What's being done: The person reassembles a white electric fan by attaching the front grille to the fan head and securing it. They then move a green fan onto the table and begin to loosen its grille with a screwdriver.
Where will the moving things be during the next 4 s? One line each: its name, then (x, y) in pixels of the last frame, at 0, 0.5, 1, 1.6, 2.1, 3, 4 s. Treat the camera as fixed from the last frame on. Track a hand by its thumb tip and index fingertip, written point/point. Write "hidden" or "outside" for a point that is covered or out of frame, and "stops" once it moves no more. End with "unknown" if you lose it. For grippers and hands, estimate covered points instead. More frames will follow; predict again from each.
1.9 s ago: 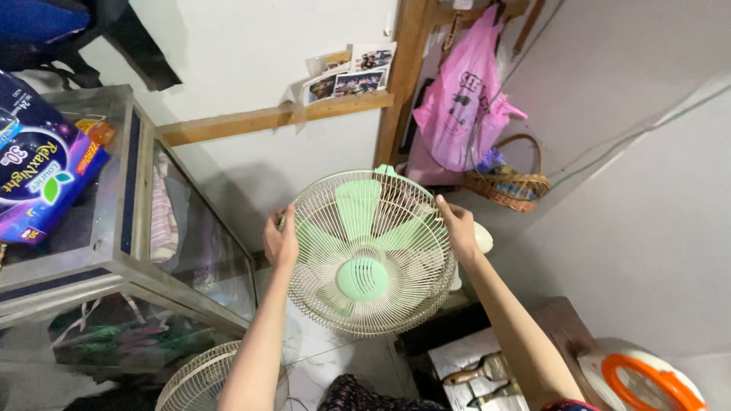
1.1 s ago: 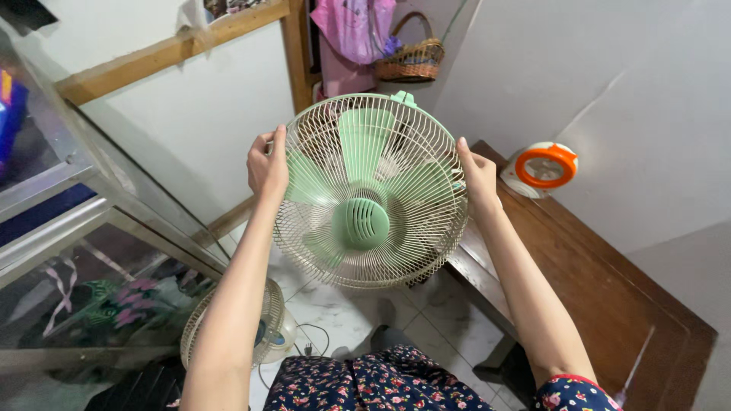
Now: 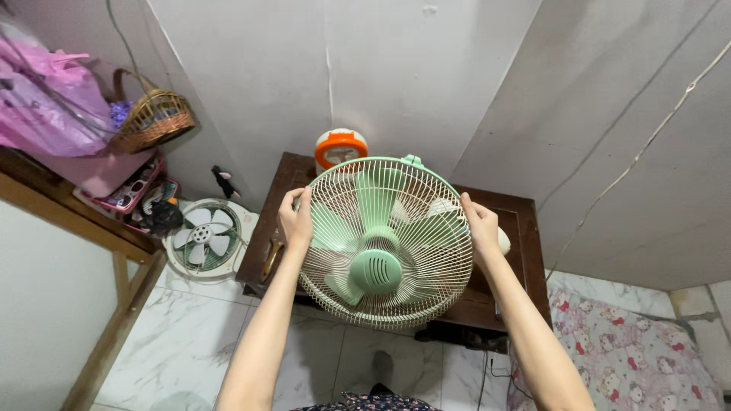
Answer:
green electric fan: (385, 242) (410, 223) (411, 218) (411, 216) (409, 218) stops
left hand: (307, 189)/(304, 192) (344, 181)/(341, 182) (349, 177)/(346, 178) (348, 178)/(346, 179) (344, 179)/(342, 180) (389, 248)/(380, 193) (387, 247)/(383, 191)
right hand: (465, 197)/(455, 206) (478, 191)/(468, 198) (472, 190)/(464, 195) (467, 187)/(461, 194) (466, 188)/(458, 195) (405, 239)/(443, 206) (406, 240)/(443, 210)

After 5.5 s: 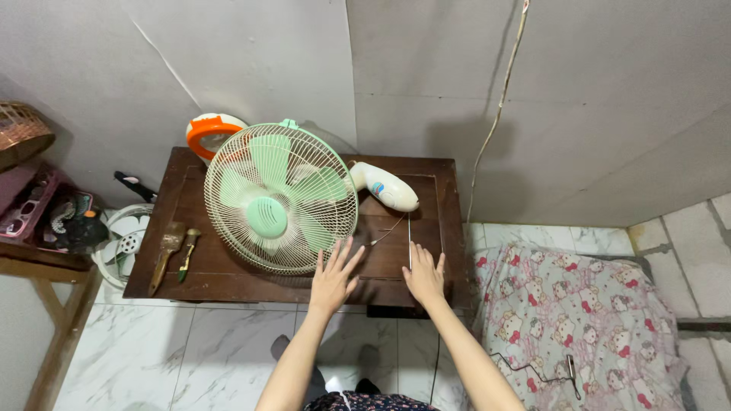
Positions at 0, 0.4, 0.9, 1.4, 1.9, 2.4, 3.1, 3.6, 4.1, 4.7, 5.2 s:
long screwdriver with dark handle: (410, 249) (410, 249) (411, 261) (421, 264) (429, 264) (372, 249) (323, 225) (293, 198) (272, 175) (296, 173) (308, 178)
left hand: (358, 279)/(362, 247) (373, 293)/(379, 264) (376, 290)/(378, 262) (378, 290)/(379, 259) (368, 287)/(365, 254) (294, 283)/(282, 249) (215, 272)/(194, 241) (209, 236)/(189, 204) (220, 189)/(205, 156) (236, 182)/(229, 149) (243, 199)/(225, 173)
right hand: (404, 270)/(414, 242) (412, 293)/(423, 272) (408, 291)/(417, 286) (431, 302)/(439, 301) (444, 304)/(451, 300) (380, 289)/(383, 286) (324, 262)/(331, 254) (310, 236)/(322, 238) (287, 216)/(297, 216) (292, 216)/(304, 221) (313, 216)/(329, 212)

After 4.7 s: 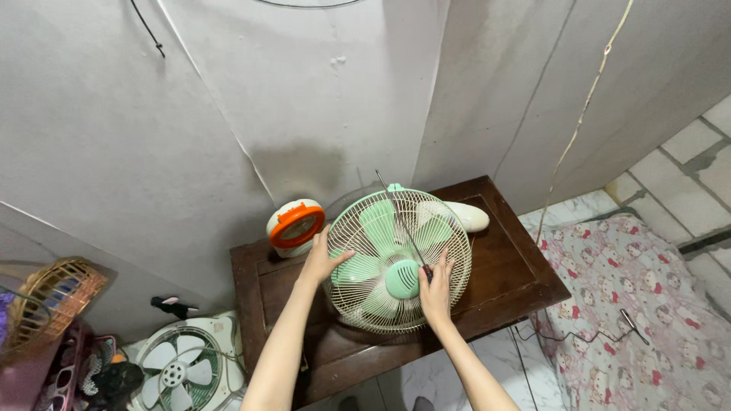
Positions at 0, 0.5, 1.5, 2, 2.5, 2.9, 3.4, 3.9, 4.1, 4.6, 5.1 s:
green electric fan: (397, 259) (409, 258) (420, 271) (429, 279) (437, 288) (437, 291) (433, 287) (441, 291) (443, 295) (439, 295) (432, 293)
long screwdriver with dark handle: (405, 227) (418, 228) (420, 224) (420, 238) (425, 246) (422, 251) (446, 216) (440, 215) (430, 217) (406, 215) (403, 210)
left hand: (354, 254)/(326, 224) (374, 268)/(337, 248) (405, 301)/(357, 298) (421, 314)/(372, 318) (440, 330)/(391, 348) (415, 326)/(368, 340) (422, 304)/(366, 285) (439, 318)/(382, 313) (448, 322)/(390, 327) (462, 320)/(408, 343) (441, 311)/(378, 333)
right hand: (420, 269)/(428, 270) (440, 263)/(447, 254) (446, 258)/(456, 228) (450, 269)/(458, 231) (456, 274)/(455, 233) (459, 278)/(456, 238) (457, 273)/(465, 240) (461, 271)/(459, 245) (458, 270)/(454, 247) (445, 259)/(431, 237) (438, 256)/(436, 241)

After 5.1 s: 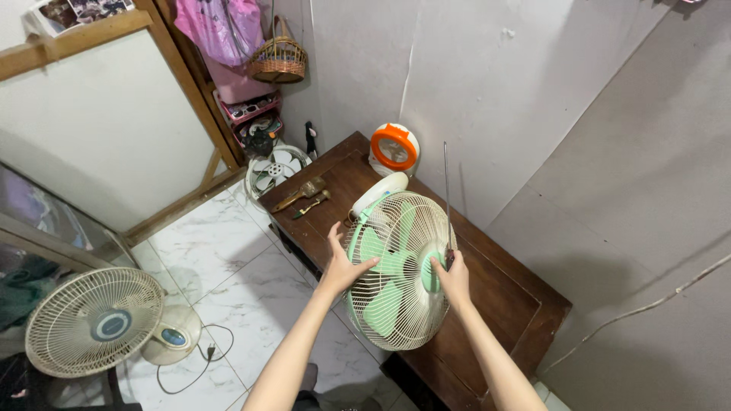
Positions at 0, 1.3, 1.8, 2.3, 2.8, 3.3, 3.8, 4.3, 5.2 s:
green electric fan: (395, 266) (404, 244) (406, 244) (407, 241) (403, 237) (404, 234) (403, 237) (400, 245) (402, 244)
long screwdriver with dark handle: (448, 205) (435, 178) (433, 179) (423, 198) (428, 201) (429, 190) (419, 199) (418, 221) (399, 275)
left hand: (378, 259)/(336, 222) (383, 231)/(358, 210) (384, 225)/(359, 204) (384, 228)/(367, 199) (383, 237)/(378, 186) (386, 224)/(378, 187) (372, 215)/(372, 192) (372, 234)/(367, 209) (372, 257)/(367, 228)
right hand: (431, 258)/(446, 255) (429, 229)/(438, 224) (430, 224)/(439, 223) (412, 239)/(436, 227) (395, 251)/(440, 238) (397, 240)/(430, 228) (402, 247)/(433, 230) (436, 265)/(439, 267) (415, 306)/(422, 302)

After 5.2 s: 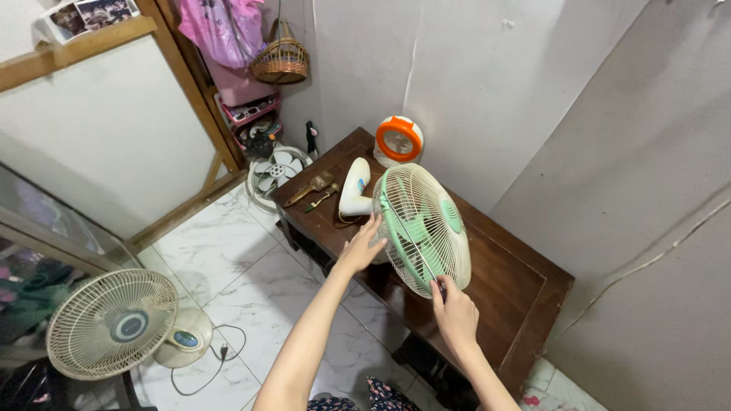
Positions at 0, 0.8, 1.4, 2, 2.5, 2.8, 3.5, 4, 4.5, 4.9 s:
long screwdriver with dark handle: (415, 256) (413, 269) (413, 263) (415, 269) (411, 262) (404, 263) (411, 263) stops
left hand: (385, 243)/(378, 216) (380, 242)/(385, 219) (378, 246)/(381, 214) (370, 226)/(386, 197) (362, 220)/(385, 193) (361, 217)/(384, 192) (366, 222)/(389, 195) stops
right hand: (432, 283)/(437, 280) (424, 307)/(430, 302) (427, 302)/(432, 303) (433, 303)/(423, 306) (420, 302)/(424, 298) (409, 296)/(407, 301) (417, 295)/(416, 299) (416, 304)/(421, 302) (421, 295)/(409, 296) (426, 293)/(416, 293)

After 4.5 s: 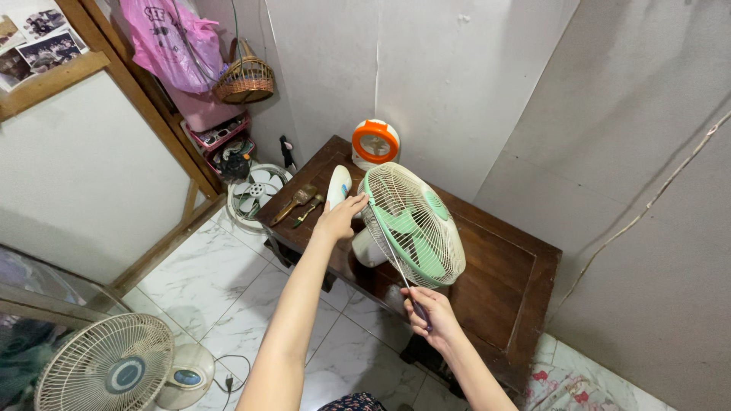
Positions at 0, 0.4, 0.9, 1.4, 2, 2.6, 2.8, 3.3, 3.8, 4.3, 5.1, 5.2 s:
left hand: (345, 231)/(368, 196) (346, 229)/(368, 196) (345, 231)/(367, 197) (345, 228)/(365, 196) (345, 232)/(367, 197) (345, 231)/(367, 197) (348, 235)/(369, 201) (362, 243)/(367, 208) (353, 243)/(364, 211) (353, 243)/(364, 212) (371, 248)/(365, 210) (369, 249)/(365, 211)
right hand: (415, 288)/(403, 291) (419, 286)/(409, 287) (410, 292)/(411, 281) (419, 285)/(407, 289) (412, 289)/(412, 275) (405, 292)/(396, 288) (403, 298)/(401, 291) (411, 294)/(406, 302) (407, 293)/(411, 293) (418, 291)/(410, 301) (414, 293)/(418, 283) (415, 291)/(420, 285)

